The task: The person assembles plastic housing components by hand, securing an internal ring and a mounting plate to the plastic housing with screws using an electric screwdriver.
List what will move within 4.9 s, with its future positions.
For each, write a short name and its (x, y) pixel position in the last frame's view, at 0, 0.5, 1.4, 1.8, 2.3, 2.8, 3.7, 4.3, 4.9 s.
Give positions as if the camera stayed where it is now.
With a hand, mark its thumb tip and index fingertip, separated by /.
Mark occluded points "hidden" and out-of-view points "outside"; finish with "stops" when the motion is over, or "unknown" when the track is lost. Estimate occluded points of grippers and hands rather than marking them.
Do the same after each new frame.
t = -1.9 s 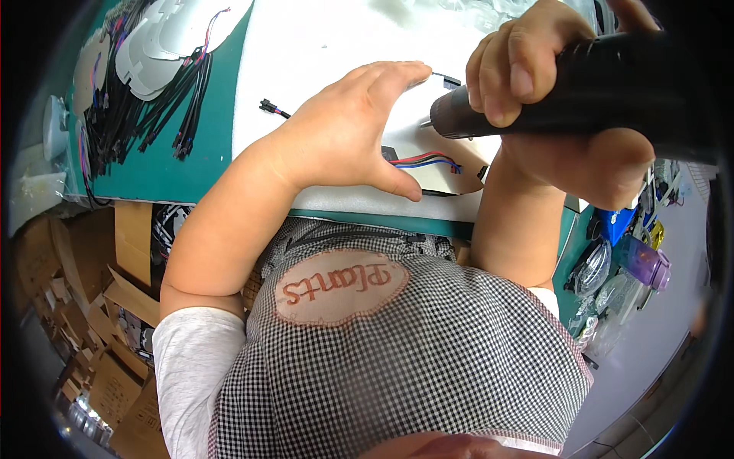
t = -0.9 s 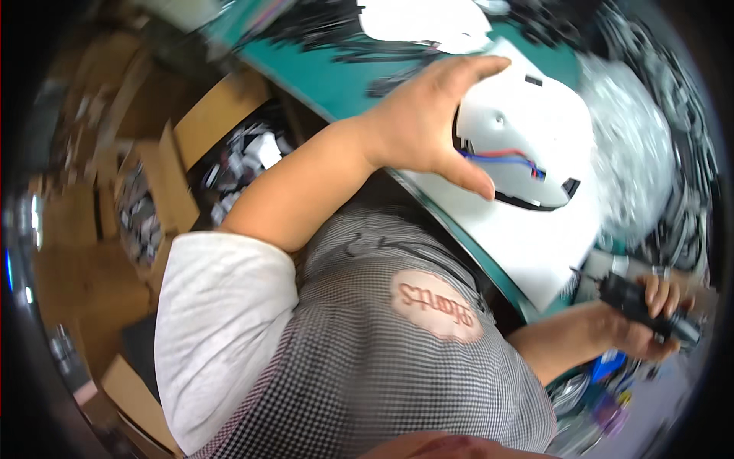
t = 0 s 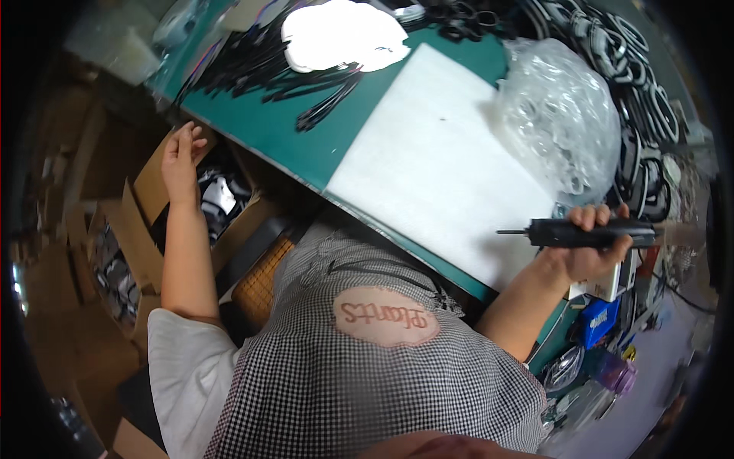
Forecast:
black electric screwdriver: (587, 233) (577, 227) (587, 234) (595, 245) (594, 246) (601, 251) (597, 247) stops
black and silver plastic housing: (406, 11) (407, 7) outside (483, 195) (483, 201) (503, 218) stops
clear plastic lens: hidden hidden hidden hidden hidden hidden (535, 109) (493, 208) (496, 216)
left hand: (187, 130)/(193, 124) (407, 15)/(397, 4) outside (479, 229)/(473, 194) (451, 219)/(470, 201) (527, 178)/(538, 160) (534, 118)/(534, 107) (491, 199)/(498, 188) (491, 201)/(489, 199)
right hand: (630, 249)/(625, 208) (613, 234)/(609, 201) (617, 245)/(614, 206) (632, 265)/(633, 213) (631, 266)/(627, 211) (632, 277)/(635, 223) (632, 266)/(634, 218) (631, 266)/(628, 215) (634, 257)/(631, 213)

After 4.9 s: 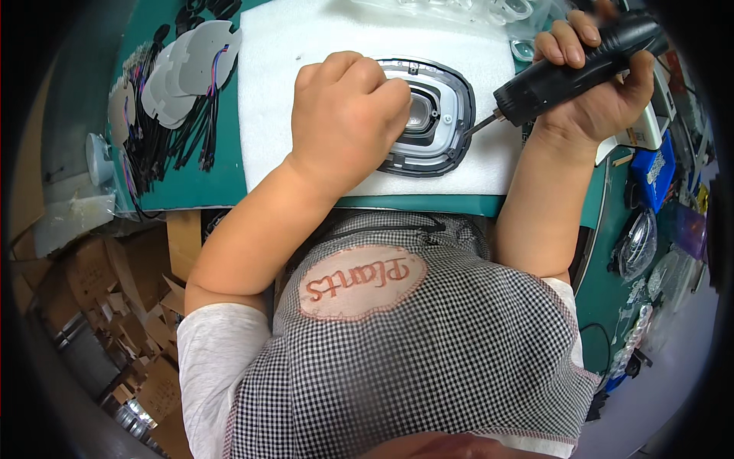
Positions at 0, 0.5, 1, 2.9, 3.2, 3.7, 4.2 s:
left hand: (399, 99)/(388, 101) (396, 173)/(413, 119) (392, 167)/(406, 111) (390, 133)/(392, 121) (388, 127)/(389, 119) (390, 126)/(387, 121) (243, 57)/(205, 32)
right hand: (648, 65)/outside (648, 64)/outside (649, 68)/outside (641, 67)/outside (641, 61)/outside (647, 70)/outside (651, 81)/(597, 4)

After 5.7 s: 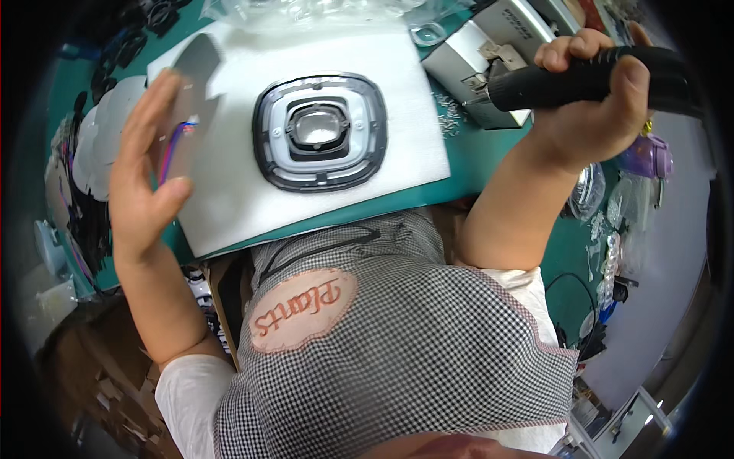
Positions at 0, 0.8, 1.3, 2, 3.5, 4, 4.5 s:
black electric screwdriver: (585, 83) (493, 90) (475, 73) (548, 75) (603, 185) (585, 179) (554, 159)
white mounting plate with wires: (186, 115) (322, 131) (325, 129) (331, 128) (323, 127) stops
left hand: (194, 179)/(177, 82) (305, 186)/(331, 103) (306, 184)/(335, 102) (307, 187)/(336, 105) (333, 176)/(342, 101) (366, 175)/(371, 187) (330, 187)/(349, 198)
right hand: (642, 92)/(627, 32) (645, 196)/(593, 35) (622, 153)/outside (665, 143)/(621, 2) (668, 290)/(694, 184) unknown

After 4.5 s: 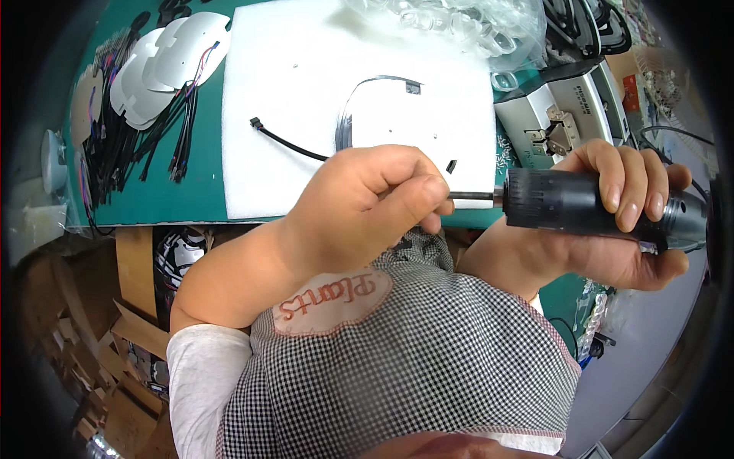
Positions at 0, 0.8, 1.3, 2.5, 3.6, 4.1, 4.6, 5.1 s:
black electric screwdriver: (599, 207) (534, 146) (522, 129) (521, 130) (495, 63) (536, 110) (527, 111) (547, 135)
left hand: (436, 185)/(436, 200) (384, 177)/(396, 75) (382, 173)/(397, 72) (388, 178)/(399, 72) (386, 182)/(389, 78) (385, 186)/(391, 75) (384, 185)/(392, 74) (383, 193)/(388, 77)
right hand: (673, 283)/(682, 178) (625, 270)/(646, 108) (603, 262)/(625, 61) (610, 260)/(630, 53) (591, 155)/outside (660, 223)/(627, 23) (633, 212)/(614, 49) (652, 256)/(654, 95)

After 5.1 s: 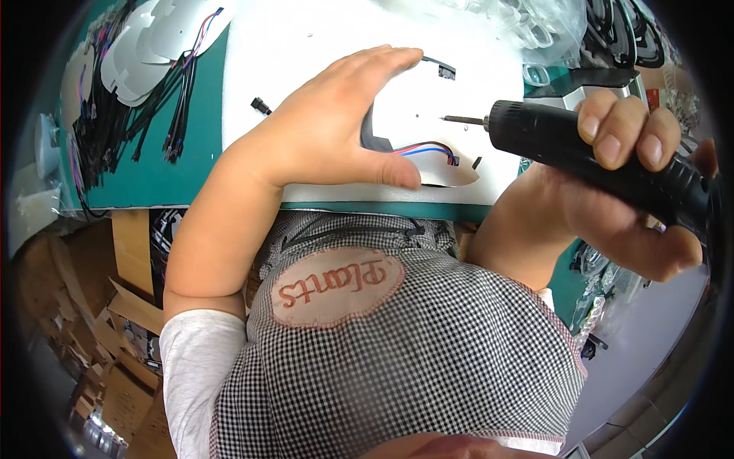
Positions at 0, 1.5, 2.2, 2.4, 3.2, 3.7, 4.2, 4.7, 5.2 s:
black electric screwdriver: (596, 155) (599, 150) (586, 130) (593, 130) (582, 70) (604, 130) (572, 135) (578, 137) (569, 119)
left hand: (399, 184)/(417, 56) (396, 171)/(431, 62) (393, 167)/(430, 54) (401, 161)/(426, 57) (401, 163)/(422, 58) (401, 201)/(425, 53) (402, 177)/(420, 52) (401, 177)/(419, 55) (402, 185)/(422, 56)

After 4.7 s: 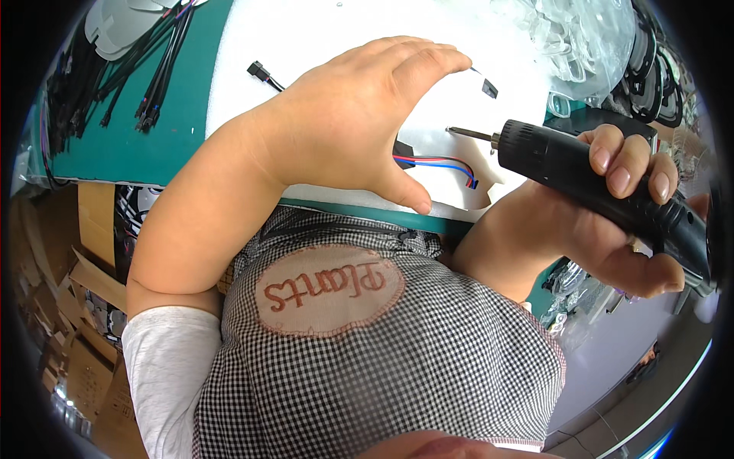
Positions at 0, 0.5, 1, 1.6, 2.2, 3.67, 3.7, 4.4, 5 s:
black electric screwdriver: (602, 189) (604, 176) (619, 205) (623, 204) (628, 194) (641, 227) (643, 219) (615, 129) (603, 142)
black and silver plastic housing: (447, 135) (448, 136) (453, 134) (454, 138) (450, 134) (416, 84) (380, 73) (136, 251) hidden
white mounting plate with wires: (450, 134) (451, 134) (460, 138) (462, 141) (457, 136) (426, 78) (387, 62) hidden hidden
left hand: (410, 183)/(468, 60) (412, 193)/(470, 62) (395, 201)/(470, 68) (397, 202)/(474, 68) (391, 189)/(475, 64) (358, 165)/outside (335, 160)/outside (121, 261)/(138, 250) unknown
right hand: (662, 306)/(701, 216) (676, 291)/(703, 203) (669, 322)/(704, 234) (662, 339)/(699, 238) (656, 352)/(698, 214) (671, 303)/(698, 239) (673, 293)/(695, 233) (671, 175)/(668, 139) (646, 172)/(644, 117)

